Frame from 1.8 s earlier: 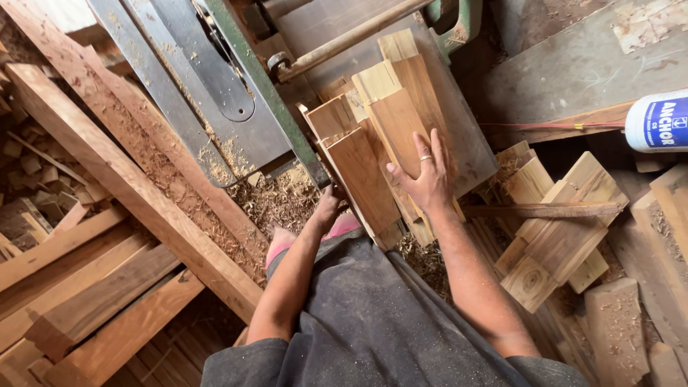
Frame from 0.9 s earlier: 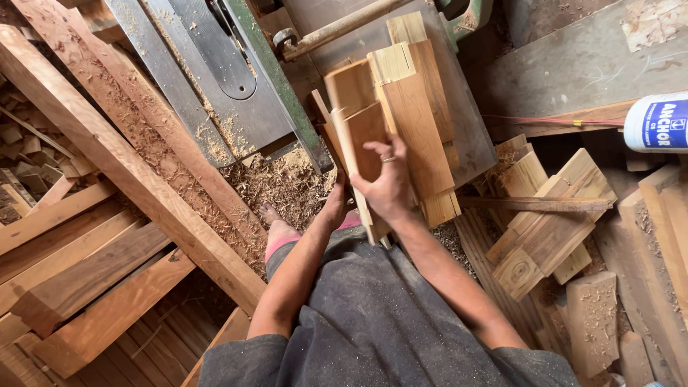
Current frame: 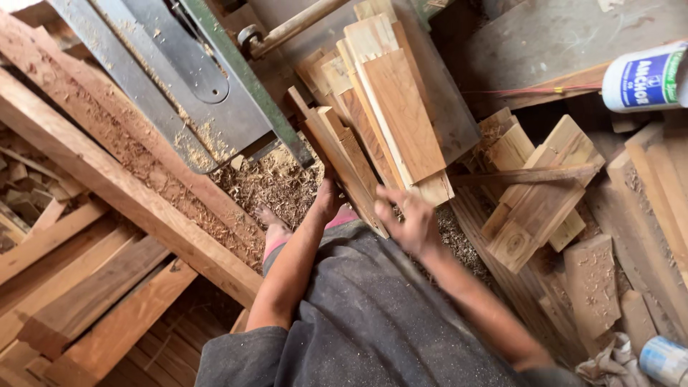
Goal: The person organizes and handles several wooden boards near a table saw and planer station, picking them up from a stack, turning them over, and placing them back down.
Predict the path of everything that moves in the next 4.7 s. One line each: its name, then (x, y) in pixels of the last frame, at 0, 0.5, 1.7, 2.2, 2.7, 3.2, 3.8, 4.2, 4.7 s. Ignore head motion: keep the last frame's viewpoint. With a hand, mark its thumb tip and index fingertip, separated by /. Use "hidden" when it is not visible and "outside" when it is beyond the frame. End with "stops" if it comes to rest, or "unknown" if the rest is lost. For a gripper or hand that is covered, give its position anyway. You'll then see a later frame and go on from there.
tenoned board with swirling grain and a saw line: (353, 159) (360, 166) (502, 149) (413, 109) (407, 116) stops
tenoned board with dark blotches: (331, 161) (339, 164) (403, 108) hidden hidden hidden hidden hidden hidden
short honey-brown board with pale tenons: (406, 59) (406, 59) (406, 59) (435, 64) (471, 70) (515, 77) (274, 106) (215, 143) (248, 142)
left hand: (326, 165)/(346, 169) (331, 172)/(351, 177) (399, 122)/(387, 135) (404, 129)/(391, 136) (358, 165)/(360, 176) (288, 141)/(295, 146) (244, 98)/(266, 85) (142, 124)/(202, 110) (237, 156)/(219, 139)
right hand: (381, 203)/(382, 192) (367, 217)/(390, 189) (535, 152)/(521, 179) (430, 98)/(433, 81) (403, 100)/(416, 76) (528, 140)/(527, 104) (295, 214)/(309, 171) (286, 228)/(299, 196) (308, 202)/(304, 202)

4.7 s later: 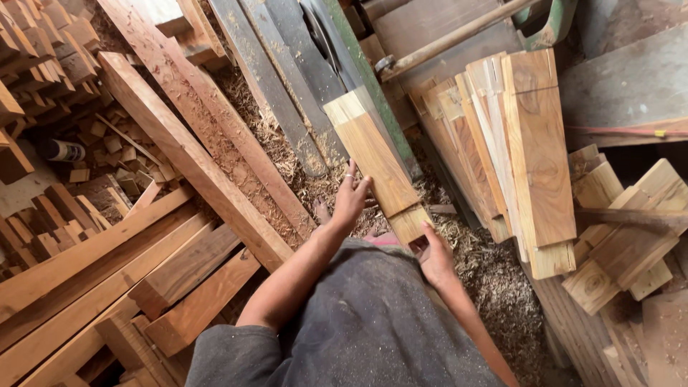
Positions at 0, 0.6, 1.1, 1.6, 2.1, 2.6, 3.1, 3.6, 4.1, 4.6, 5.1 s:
short honey-brown board with pale tenons: (376, 163) (363, 137) (359, 129) (353, 124) (373, 151) (363, 136) (364, 140) (418, 149) (628, 101) (531, 112) hidden
left hand: (369, 177)/(349, 158) (352, 148)/(333, 132) (344, 137)/(333, 119) (359, 142)/(327, 116) (357, 165)/(345, 147) (351, 147)/(336, 129) (351, 147)/(333, 131) (405, 177)/(394, 151) (490, 163)/(489, 146) (463, 181)/(443, 166) (468, 179)/(452, 158)
right hand: (426, 226)/(416, 223) (396, 202)/(391, 206) (392, 192)/(389, 196) (445, 208)/(447, 194) (415, 217)/(410, 217) (401, 198)/(396, 201) (404, 201)/(397, 204) (473, 255)/(516, 220) (594, 171)/(641, 145) (538, 134)/(554, 117) (537, 131)/(533, 123)

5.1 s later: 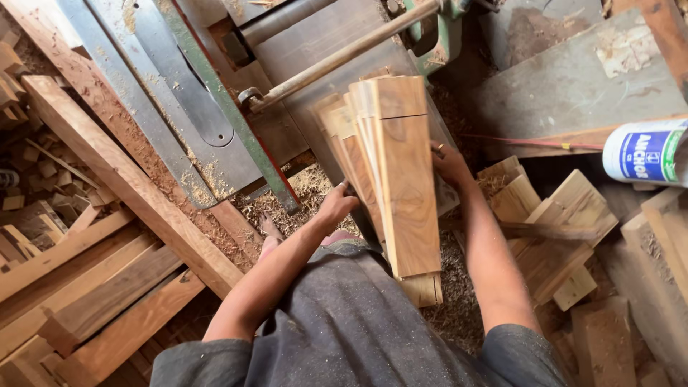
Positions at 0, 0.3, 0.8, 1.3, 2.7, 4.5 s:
tenoned board with swirling grain and a saw line: (409, 191) (420, 192) (391, 187) (205, 170) (167, 144) (167, 144)
left hand: (354, 203)/(345, 180) (367, 199)/(359, 180) (351, 197)/(350, 178) (264, 216)/(234, 165) (286, 135)/(278, 142) (283, 137)/(275, 144)
right hand: (427, 153)/(428, 144) (427, 146)/(435, 131) (387, 199)/(423, 149) (243, 197)/(248, 141) (455, 22)/(451, 33) unknown

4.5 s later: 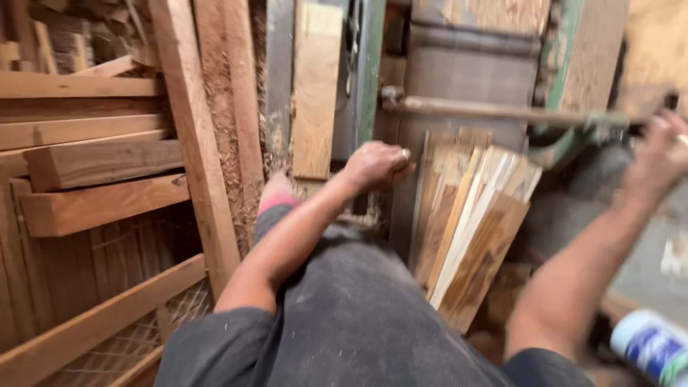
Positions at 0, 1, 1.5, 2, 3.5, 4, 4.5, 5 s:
tenoned board with swirling grain and a saw line: (316, 99) (316, 99) (316, 99) (304, 110) (337, 83) (352, 98) (346, 65) (321, 139)
left hand: (413, 170)/(400, 168) (373, 169)/(367, 169) (374, 168)/(362, 167) (322, 112)/(310, 83) (334, 113)/(328, 135) (338, 112)/(329, 134) (338, 105)/(330, 129) (322, 115)/(320, 111)

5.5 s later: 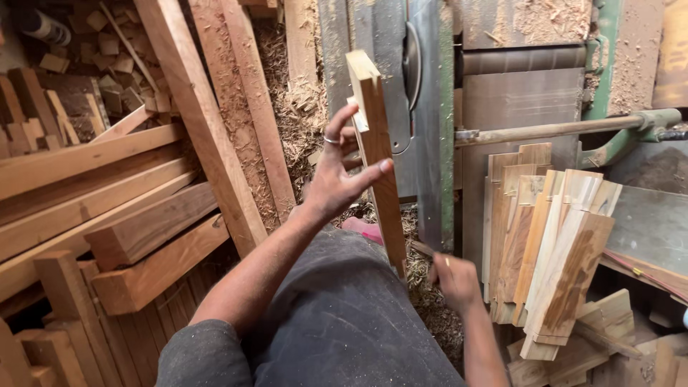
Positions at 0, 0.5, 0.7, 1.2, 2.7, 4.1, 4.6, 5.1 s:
tenoned board with swirling grain and a saw line: (378, 161) (168, 158) (163, 168) (173, 163) (338, 214) (467, 214) (483, 150) (485, 152)
left hand: (387, 167)/(351, 104) (205, 186)/(108, 168) (184, 193)/(85, 179) (183, 192)/(86, 174) (323, 213)/(253, 202) (397, 163)/(389, 159) (458, 170)/(428, 110) (456, 163)/(431, 109)
right hand: (435, 257)/(433, 277) (339, 247)/(347, 251) (362, 233)/(365, 233) (352, 231)/(362, 237) outside/(683, 110) (515, 257)/(551, 239) (528, 144)/(560, 116) (562, 155)/(622, 130)

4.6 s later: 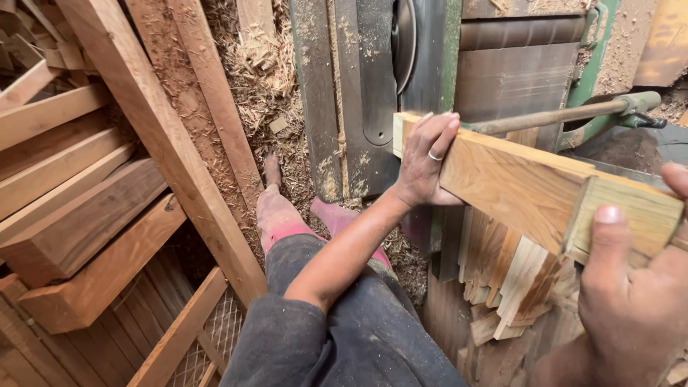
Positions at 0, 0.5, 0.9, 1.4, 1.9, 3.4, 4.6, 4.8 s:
tenoned board with swirling grain and a saw line: (527, 193) (525, 191) (529, 183) (525, 227) (455, 277) (442, 333) (463, 305) (471, 318)
left hand: (478, 191)/(454, 121) (481, 190)/(457, 120) (488, 185)/(468, 113) (468, 224)/(453, 153) (471, 279)/(421, 175) (420, 383)/(520, 298) outside/(526, 316) outside/(541, 351)
right hand: (605, 218)/(655, 191) (627, 218)/outside (641, 202)/outside (608, 276)/(675, 245) (468, 360)/(494, 358) (433, 380)/outside (405, 374)/(424, 331) (404, 378)/(418, 339)

